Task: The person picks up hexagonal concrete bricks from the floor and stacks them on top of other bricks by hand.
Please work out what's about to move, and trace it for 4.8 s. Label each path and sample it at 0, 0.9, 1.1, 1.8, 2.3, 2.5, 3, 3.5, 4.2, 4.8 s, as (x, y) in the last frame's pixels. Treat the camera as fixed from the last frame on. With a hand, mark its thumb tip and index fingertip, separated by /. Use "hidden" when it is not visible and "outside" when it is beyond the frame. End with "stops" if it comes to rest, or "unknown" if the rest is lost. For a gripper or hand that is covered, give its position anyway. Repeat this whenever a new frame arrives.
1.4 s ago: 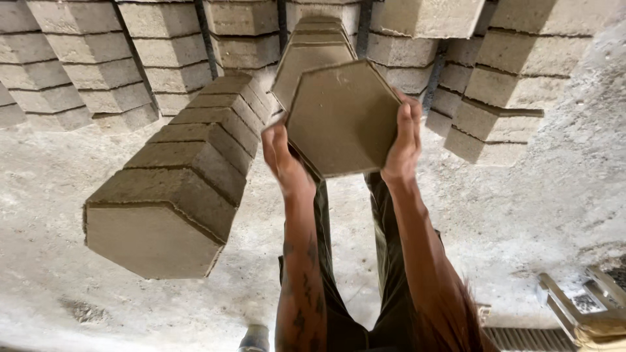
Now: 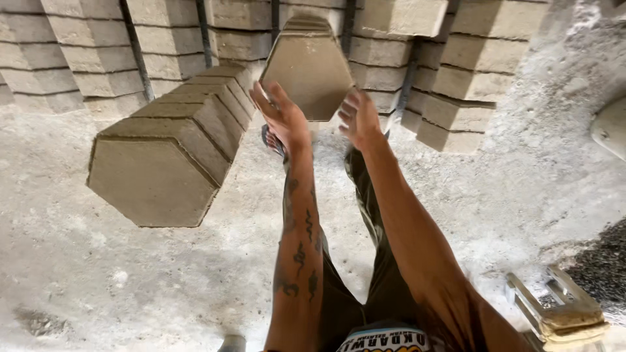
hexagonal concrete brick: (403, 17) (403, 17) (403, 17) (408, 9) (410, 6) (410, 7) (405, 49) (415, 71) (323, 82) (310, 87)
left hand: (273, 76)/(256, 78) (393, 49)/(383, 45) (392, 26)/(383, 28) (372, 5)/(371, 14) outside/(364, 7) outside/(376, 7) (375, 20)/(366, 11) (398, 38)/(373, 45) (263, 95)/(274, 70) (257, 79)/(258, 72)
right hand: (358, 85)/(348, 93) (458, 54)/(444, 60) (462, 32)/(447, 43) (449, 12)/(444, 34) (460, 11)/(448, 25) (456, 19)/(450, 25) (448, 37)/(442, 32) (440, 63)/(445, 71) (381, 82)/(363, 64) (360, 72)/(346, 77)

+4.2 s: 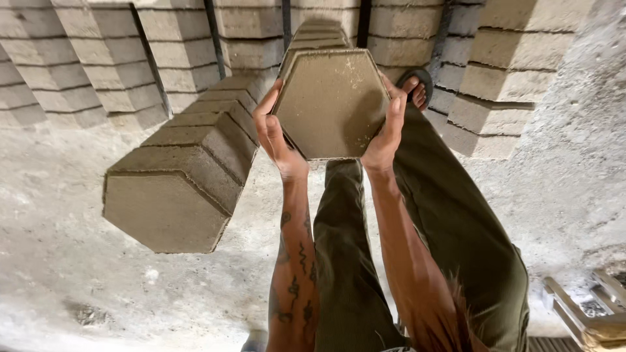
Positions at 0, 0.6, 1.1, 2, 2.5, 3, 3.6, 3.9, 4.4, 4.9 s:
hexagonal concrete brick: outside outside outside (426, 6) (458, 95) (345, 138) (321, 136) (320, 126) stops
left hand: (266, 122)/(278, 92) (263, 99)/(264, 89) (267, 96)/(250, 89) outside (427, 57)/(404, 66) (291, 161)/(282, 128) (257, 130)/(251, 124) (255, 118)/(250, 102) (312, 90)/(292, 61) outside
right hand: (395, 99)/(375, 79) (372, 84)/(358, 90) (396, 76)/(380, 76) outside (514, 84)/(499, 89) (425, 132)/(410, 117) (378, 112)/(358, 114) (376, 102)/(358, 104) (444, 71)/(429, 69) outside

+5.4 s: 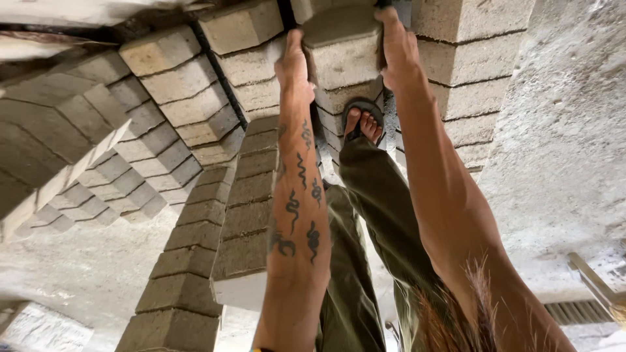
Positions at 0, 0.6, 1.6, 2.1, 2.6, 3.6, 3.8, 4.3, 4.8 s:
hexagonal concrete brick: (342, 49) (343, 280) (246, 340) (247, 320) (244, 313) stops
hexagonal concrete brick: hidden hidden hidden hidden hidden (402, 219) (374, 217) (353, 173) (355, 169)
left hand: (302, 39)/(310, 56) (280, 327)/(271, 285) outside/(196, 329) (199, 335)/(191, 313) (300, 268)/(300, 253) (369, 208)/(374, 212) (342, 209)/(348, 214) (315, 172)/(319, 163) (322, 166)/(325, 156)
right hand: (378, 22)/(375, 39) (404, 269)/(406, 226) (288, 346)/(287, 309) (288, 338)/(289, 301) (415, 262)/(407, 246) (416, 206)/(423, 197) (389, 195)/(391, 189) (386, 159)/(382, 159) (386, 158)/(385, 149)

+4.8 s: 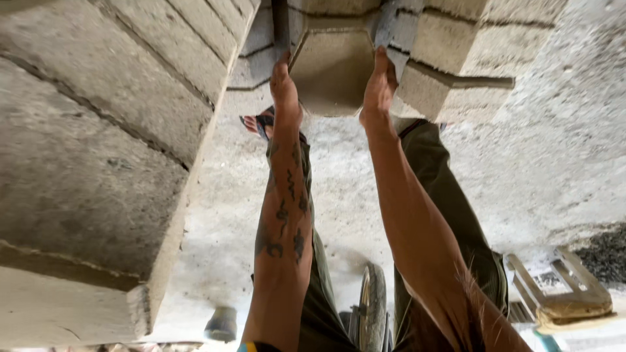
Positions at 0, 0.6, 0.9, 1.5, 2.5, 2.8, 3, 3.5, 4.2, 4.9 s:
hexagonal concrete brick: (455, 98) (455, 98) (455, 98) (467, 100) (336, 93) (329, 93) (330, 89) (332, 84) (328, 80) (328, 80)
hexagonal concrete brick: (468, 49) (468, 49) (468, 49) (468, 49) (468, 49) (468, 49) (468, 49) (468, 49) (468, 49) (482, 84)
left hand: (282, 63)/(289, 53) (276, 60)/(284, 49) (311, 93)/(304, 99) (403, 70)/(391, 67) (296, 95)/(280, 87) (282, 99)/(278, 77) (259, 90)/(273, 82) (270, 69)/(290, 68) (432, 88)/(414, 77) (445, 57)/(419, 50)
right hand: (381, 52)/(377, 55) (381, 57)/(373, 57) (384, 117)/(388, 121) (516, 55)/(484, 63) (406, 87)/(388, 62) (401, 92)/(386, 65) (399, 70)/(387, 69) (388, 62)/(366, 66) (526, 72)/(499, 74) (547, 64)/(502, 73)

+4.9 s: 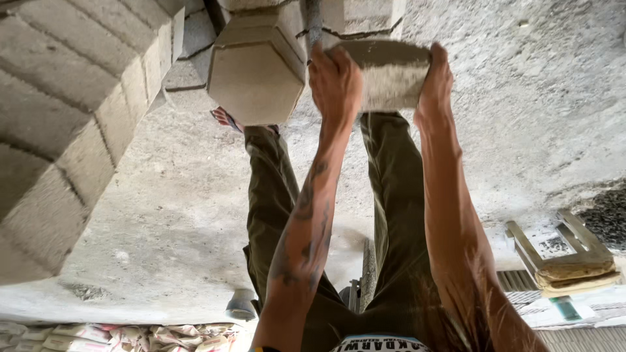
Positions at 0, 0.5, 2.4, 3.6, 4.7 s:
hexagonal concrete brick: (383, 75) (269, 139) (249, 122) (249, 122) hidden
hexagonal concrete brick: (366, 1) (366, 1) outside (354, 136) (161, 166)
left hand: (335, 57)/(323, 52) (227, 157)/(210, 139) outside (323, 117)/(311, 113) (207, 94)/(217, 81)
right hand: (435, 51)/(408, 62) (333, 113)/(330, 101) unknown

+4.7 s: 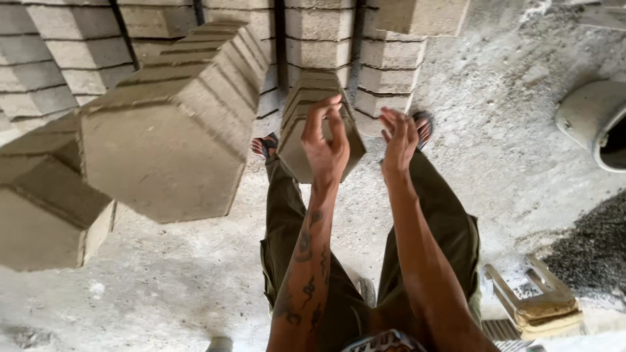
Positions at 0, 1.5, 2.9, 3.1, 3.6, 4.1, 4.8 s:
hexagonal concrete brick: (423, 17) (387, 153) (309, 177) (309, 177) (309, 177) (309, 177) hidden
hexagonal concrete brick: hidden outside outside outside (438, 72) (378, 187) (323, 197)
left hand: (327, 112)/(335, 105) (344, 151)/(336, 139) outside outside (418, 38)/(392, 45) (323, 213)/(320, 180) (265, 200)/(284, 185)
right hand: (399, 115)/(387, 113) (440, 136)/(424, 129) outside outside (483, 33)/(471, 39) (450, 175)/(431, 159) (399, 176)/(380, 169)

